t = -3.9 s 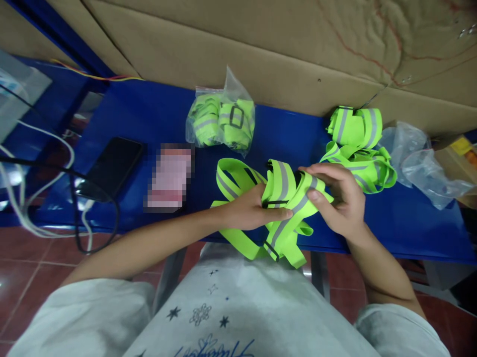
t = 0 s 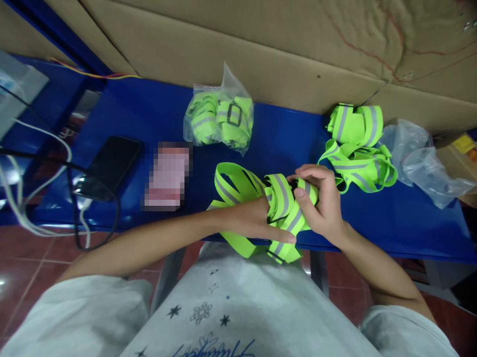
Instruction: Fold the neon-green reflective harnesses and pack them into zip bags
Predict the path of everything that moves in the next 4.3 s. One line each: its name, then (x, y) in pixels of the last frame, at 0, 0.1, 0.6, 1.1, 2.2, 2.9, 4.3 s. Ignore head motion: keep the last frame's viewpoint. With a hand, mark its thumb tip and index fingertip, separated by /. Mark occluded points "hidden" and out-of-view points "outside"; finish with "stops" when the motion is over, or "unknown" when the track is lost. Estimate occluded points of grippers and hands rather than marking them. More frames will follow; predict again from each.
neon-green reflective harness: (282, 206) (281, 206) (278, 203) (277, 206) (297, 200) (289, 207) (288, 208)
left hand: (298, 239)/(298, 220) (299, 227)/(298, 211) (290, 219)/(300, 198) (292, 224)/(290, 215) (291, 207)/(293, 210) (294, 234)/(294, 230) (292, 250)/(291, 243)
right hand: (295, 194)/(298, 176) (295, 191)/(297, 183) (278, 220)/(283, 172) (278, 219)/(273, 183) (314, 182)/(307, 180) (300, 179)/(291, 169) (296, 201)/(291, 174)

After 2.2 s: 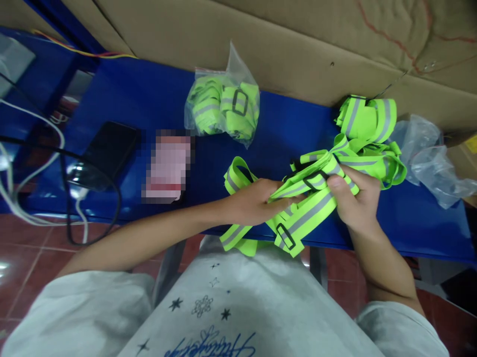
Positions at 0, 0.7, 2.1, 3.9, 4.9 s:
neon-green reflective harness: (304, 196) (296, 203) (296, 204) (339, 213) (358, 177)
left hand: (297, 203)/(299, 206) (300, 231)/(299, 227) (300, 248)/(296, 240) (296, 270)/(319, 235) (280, 175)/(279, 155)
right hand: (324, 178)/(316, 176) (309, 174)/(299, 163) (304, 197)/(300, 168) (375, 159)/(344, 163) (441, 123)/(399, 134)

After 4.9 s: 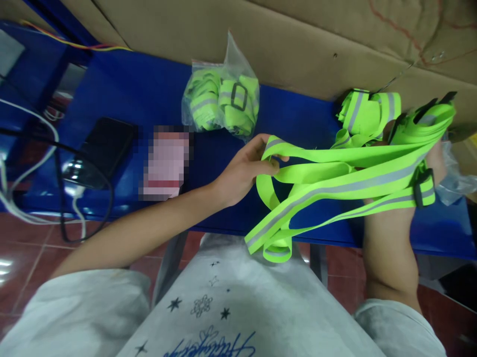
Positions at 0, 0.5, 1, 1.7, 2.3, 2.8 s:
neon-green reflective harness: (361, 174) (355, 180) (359, 202) (301, 203) (305, 208) (315, 198)
left hand: (280, 172)/(279, 151) (262, 187)/(285, 169) (298, 250)/(305, 229) (307, 216)/(304, 197) (302, 239)/(301, 226) (306, 235)/(297, 229)
right hand: (450, 117)/(405, 129) (428, 129)/(392, 127) unknown

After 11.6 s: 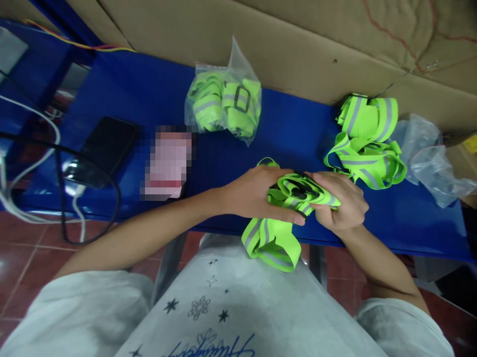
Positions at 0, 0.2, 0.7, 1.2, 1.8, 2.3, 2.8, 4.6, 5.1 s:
neon-green reflective harness: (294, 200) (297, 197) (320, 182) (296, 182) (297, 186) (295, 184) (291, 186) (148, 110) (213, 140)
left hand: (305, 229)/(302, 195) (302, 213)/(308, 183) (308, 255)/(327, 165) (304, 185)/(316, 155) (293, 195)/(300, 140) (304, 191)/(300, 170) (307, 206)/(299, 177) outside/(118, 16) (164, 67)/(179, 80)
right hand: (305, 205)/(317, 176) (311, 203)/(323, 175) (316, 205)/(354, 168) (287, 193)/(307, 152) (299, 199)/(314, 162) (312, 187)/(322, 167) (302, 197)/(329, 152) (314, 184)/(317, 190) (324, 170)/(324, 175)

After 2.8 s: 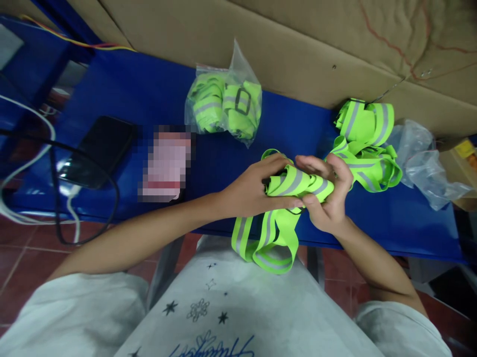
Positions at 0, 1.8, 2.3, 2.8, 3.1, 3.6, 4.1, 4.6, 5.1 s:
neon-green reflective harness: (291, 188) (150, 112) (213, 141) (253, 146) (248, 146) stops
left hand: (306, 208)/(298, 179) outside/(122, 18) (168, 69)/(182, 83) (243, 114)/(251, 116) (236, 107)/(244, 115) (232, 107)/(242, 115) (230, 103)/(242, 107) (233, 109)/(241, 109) (230, 113)/(243, 110)
right hand: (302, 199)/(328, 155) (313, 186)/(316, 192) (322, 172)/(322, 177) (287, 211)/(285, 172) (280, 217)/(274, 193) (299, 197)/(302, 189) (336, 191)/(327, 180) (310, 171)/(322, 168) (300, 182)/(297, 174)

